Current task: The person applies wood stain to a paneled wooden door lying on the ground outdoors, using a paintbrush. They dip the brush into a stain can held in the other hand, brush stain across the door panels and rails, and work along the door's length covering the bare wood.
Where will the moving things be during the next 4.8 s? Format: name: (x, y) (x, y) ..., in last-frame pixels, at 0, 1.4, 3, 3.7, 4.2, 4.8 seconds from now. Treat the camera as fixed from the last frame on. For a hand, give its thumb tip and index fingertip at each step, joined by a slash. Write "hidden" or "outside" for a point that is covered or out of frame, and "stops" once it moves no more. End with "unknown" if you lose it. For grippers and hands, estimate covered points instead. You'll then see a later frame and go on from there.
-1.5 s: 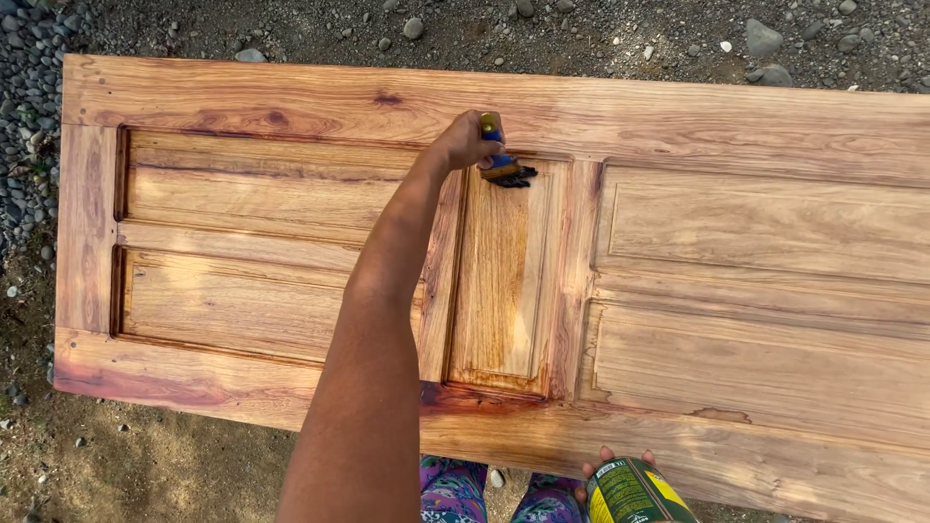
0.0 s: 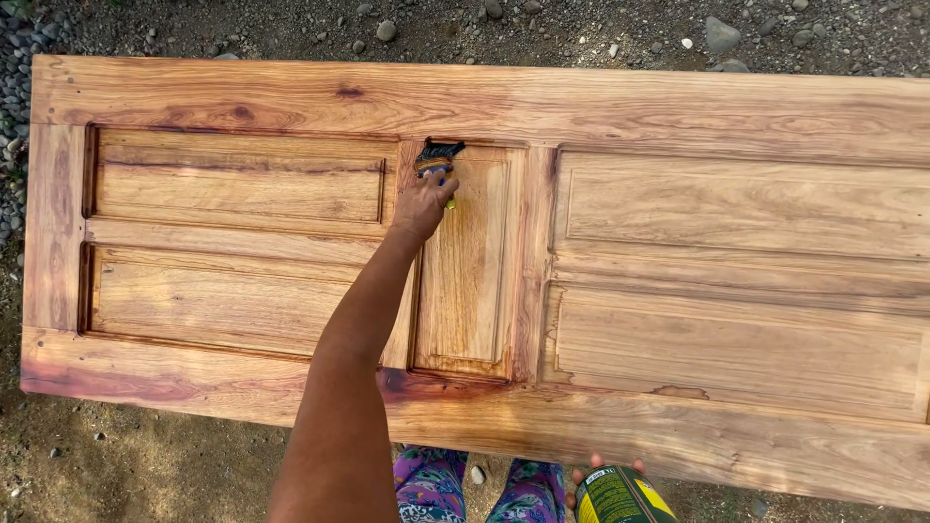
blue-handled paintbrush: (437, 169) (489, 143) (500, 159) (501, 204) (501, 309) (523, 232)
green and yellow can of wood stain: (622, 501) (625, 508) (626, 487) hidden hidden outside
left hand: (448, 193)/(461, 183) (488, 141)/(489, 138) (499, 141)/(499, 147) (502, 177)/(499, 183) (496, 290)/(497, 290) (522, 227)/(522, 226)

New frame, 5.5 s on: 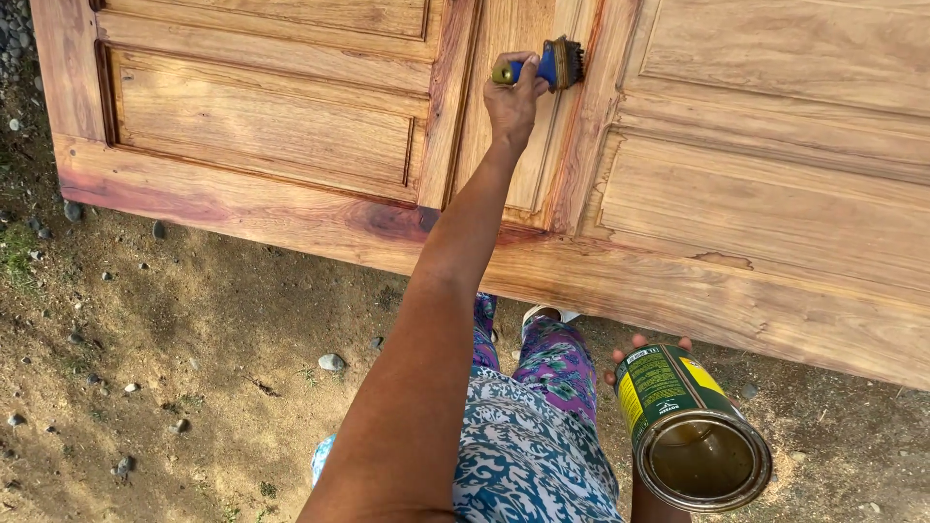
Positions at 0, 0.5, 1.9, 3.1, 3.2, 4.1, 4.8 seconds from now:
blue-handled paintbrush: (545, 67) (514, 234) (712, 459) (724, 449) (725, 454) (630, 389) (627, 196)
green and yellow can of wood stain: (690, 429) (698, 421) (638, 300) (642, 306) (642, 306) (648, 311) (668, 291)
left hand: (541, 74)/(541, 76) (518, 221)/(514, 227) (735, 477)/(726, 458) (754, 472)/(741, 457) (755, 482)/(742, 466) (601, 376)/(601, 372) (583, 109)/(587, 128)
right hand: (710, 404)/(685, 344) (736, 393)/(687, 336) (718, 272)/(648, 234) (726, 282)/(657, 242) (726, 283)/(657, 244) (715, 290)/(650, 257) (703, 274)/(675, 237)

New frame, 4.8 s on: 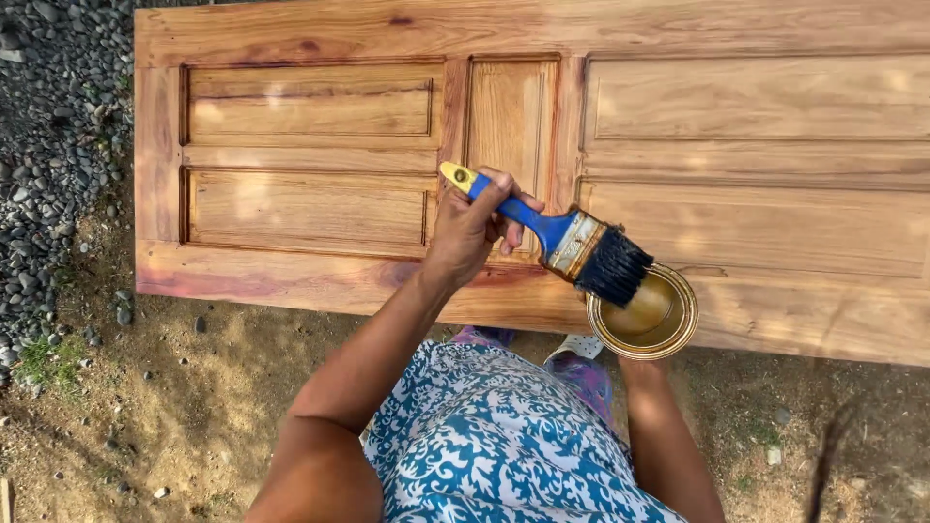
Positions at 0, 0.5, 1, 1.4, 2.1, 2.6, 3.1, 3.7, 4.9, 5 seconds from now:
blue-handled paintbrush: (552, 235) (512, 192) (516, 64) (531, 171) (522, 43) (501, 75) (535, 215) (526, 19) (502, 23) (512, 76)
green and yellow can of wood stain: (642, 309) (675, 358) (669, 424) (663, 418) (665, 411) (673, 416) (668, 413) (668, 424) stops
left hand: (500, 181)/(508, 193) (511, 183)/(507, 182) (525, 57)/(518, 51) (534, 193)/(544, 191) (524, 50)/(533, 50) (504, 79)/(503, 78) (530, 223)/(543, 212) (533, 23)/(535, 17) (504, 20)/(502, 21) (512, 73)/(511, 76)
right hand: (667, 288)/(636, 261) (694, 318)/(677, 293) (686, 381)/(672, 357) (677, 363)/(648, 344) (687, 390)/(671, 363) (687, 379)/(680, 357) (686, 376)/(676, 353) (688, 406)/(679, 380) (679, 397)/(676, 374) (683, 397)/(678, 375)

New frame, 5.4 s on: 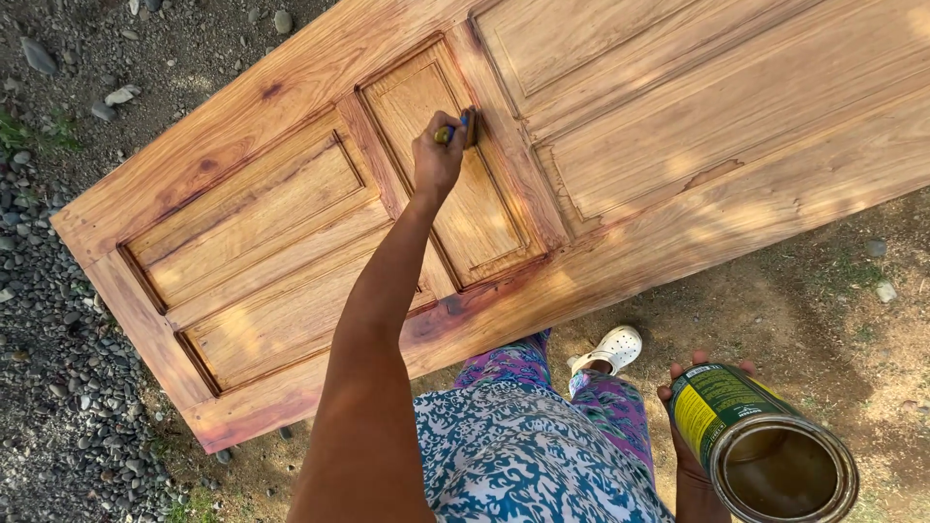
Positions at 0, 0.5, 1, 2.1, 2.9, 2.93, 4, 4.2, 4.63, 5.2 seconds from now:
blue-handled paintbrush: (459, 129) (499, 251) (502, 241) (496, 266) (476, 227) (470, 216) (469, 140) (499, 251) (430, 40) (526, 277)
green and yellow can of wood stain: (760, 442) (779, 463) (807, 510) (811, 509) (796, 464) (795, 463) (739, 403) (733, 393) (720, 384) (736, 388)
left hand: (467, 137)/(466, 139) (492, 245)/(489, 247) (493, 231)/(489, 233) (494, 272)/(492, 269) (474, 233)/(474, 230) (469, 221)/(468, 217) (462, 141)/(462, 140) (485, 242)/(485, 242) (423, 38)/(424, 37) (514, 259)/(512, 260)
right hand: (751, 401)/(742, 367) (765, 422)/(754, 382) (790, 480)/(778, 432) (800, 482)/(778, 435) (778, 436)/(761, 386) (778, 434)/(759, 384) (728, 372)/(712, 338) (719, 360)/(706, 333) (728, 356)/(710, 331) (717, 343)/(705, 321)

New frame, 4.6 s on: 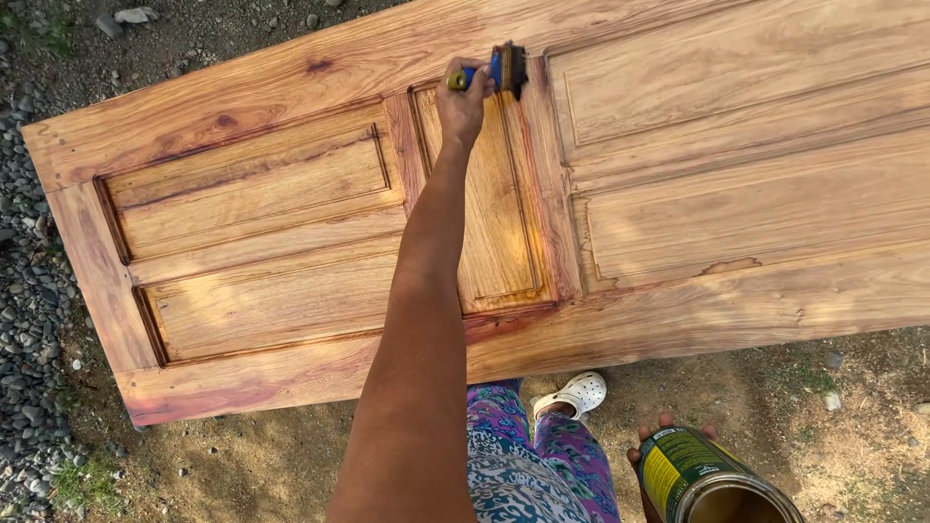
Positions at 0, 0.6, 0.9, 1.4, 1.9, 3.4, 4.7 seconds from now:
blue-handled paintbrush: (491, 73) (533, 329) (496, 172) (501, 322) (521, 282) (492, 316) (594, 267)
green and yellow can of wood stain: (712, 484) (730, 493) (756, 517) outside outside outside outside
left hand: (485, 69)/(486, 68) (525, 308)/(522, 308) (496, 172)/(498, 173) (498, 311)/(495, 315) (516, 274)/(514, 276) (539, 296)/(529, 293) (596, 218)/(581, 193)
right hand: (725, 457)/(709, 428) (717, 443)/(708, 417) (740, 479)/(728, 438) outside/(827, 480) outside/(855, 489) outside outside

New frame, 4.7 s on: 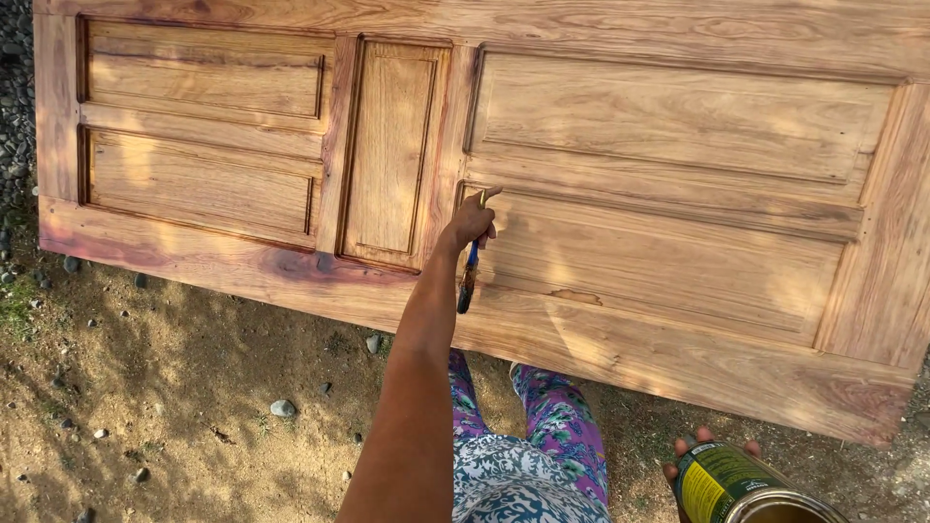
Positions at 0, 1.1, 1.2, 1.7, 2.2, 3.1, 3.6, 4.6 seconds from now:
blue-handled paintbrush: (471, 261) (487, 267) (503, 253) (506, 292) (413, 284) (299, 421) (253, 406) (286, 366)
green and yellow can of wood stain: (748, 494) (744, 497) (741, 492) (761, 496) outside (476, 450) (362, 400) (375, 369)
left hand: (484, 216)/(483, 188) (496, 216)/(478, 192) (512, 217)/(485, 189) (541, 241)/(539, 255) (430, 278)/(415, 288) (385, 481)/(407, 391) (277, 440)/(306, 379) (305, 386)/(326, 331)
right hand: (763, 468)/(750, 448) (757, 466)/(742, 449) (757, 470)/(744, 447) (754, 467)/(746, 434) (785, 474)/(770, 435) (517, 435)/(478, 391) (430, 348)/(386, 323) (419, 317)/(391, 294)

